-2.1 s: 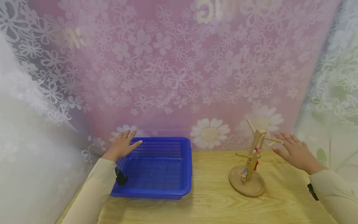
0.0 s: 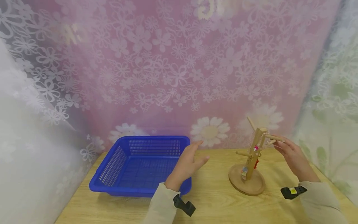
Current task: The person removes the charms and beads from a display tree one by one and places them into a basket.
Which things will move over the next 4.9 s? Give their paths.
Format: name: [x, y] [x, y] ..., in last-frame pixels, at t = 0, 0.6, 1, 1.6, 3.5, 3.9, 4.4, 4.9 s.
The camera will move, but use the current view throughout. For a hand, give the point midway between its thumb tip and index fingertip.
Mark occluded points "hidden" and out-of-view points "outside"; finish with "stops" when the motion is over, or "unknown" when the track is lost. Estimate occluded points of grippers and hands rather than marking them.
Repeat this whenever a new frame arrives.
pale figurine keychain: [244, 171] [244, 171] [244, 171] [245, 171] [243, 170] [241, 168] [238, 164] [236, 162]
left hand: [210, 147] [239, 160] [242, 167] [249, 172] [248, 168] [244, 166] [242, 163] [240, 160]

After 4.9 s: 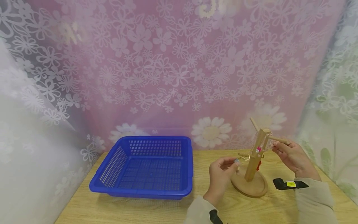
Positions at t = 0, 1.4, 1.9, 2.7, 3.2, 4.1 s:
pale figurine keychain: [238, 164] [213, 156] [193, 152] [167, 144] [162, 147] [159, 150]
left hand: [242, 161] [216, 151] [196, 146] [172, 139] [167, 141] [164, 146]

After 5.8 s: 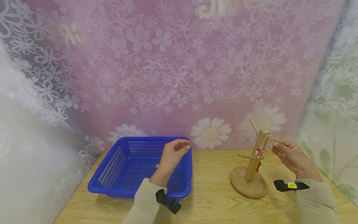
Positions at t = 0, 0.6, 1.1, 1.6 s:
left hand: [194, 144] [221, 152] [236, 158] [247, 159]

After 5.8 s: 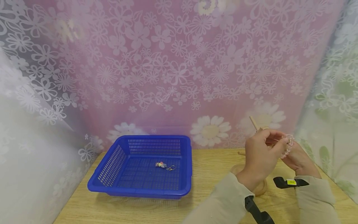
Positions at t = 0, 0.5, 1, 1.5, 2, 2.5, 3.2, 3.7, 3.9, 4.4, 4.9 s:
wooden display tree: hidden hidden hidden [253, 163] [253, 163] [253, 164] [252, 163] [246, 160] [244, 160] [242, 160] [241, 160]
pink bead bracelet: [287, 146] [282, 146] [260, 145] [229, 143] [205, 144] [186, 144] [169, 144] [166, 145] [165, 147] [165, 149] [163, 154]
left hand: [289, 137] [285, 137] [263, 137] [233, 136] [211, 136] [189, 137] [172, 138] [168, 139] [168, 140] [168, 143] [167, 147]

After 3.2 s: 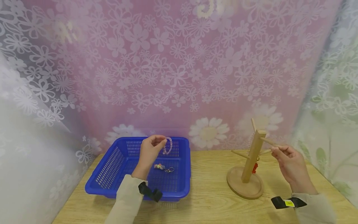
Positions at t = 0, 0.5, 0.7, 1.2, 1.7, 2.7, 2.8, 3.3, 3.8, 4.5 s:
wooden display tree: [250, 165] [245, 162] [243, 162] [240, 161] [240, 161] [240, 161] [240, 161] [241, 163] [242, 164] [239, 161]
pink bead bracelet: [167, 146] [164, 147] [164, 148] [164, 151] [162, 155] [161, 158] [160, 158] [161, 167] stops
left hand: [170, 139] [167, 140] [166, 142] [167, 145] [165, 149] [164, 151] [164, 151] [162, 150] stops
right hand: [276, 148] [270, 150] [267, 150] [266, 150] [266, 130] [253, 119] [253, 119] [257, 122] [260, 123] [262, 123]

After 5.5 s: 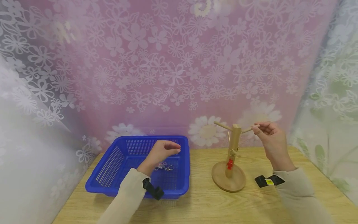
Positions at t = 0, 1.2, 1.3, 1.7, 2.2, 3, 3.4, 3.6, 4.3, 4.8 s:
left hand: [184, 149] [227, 162] [230, 163] [232, 166] [229, 166] [231, 164] [232, 163] stops

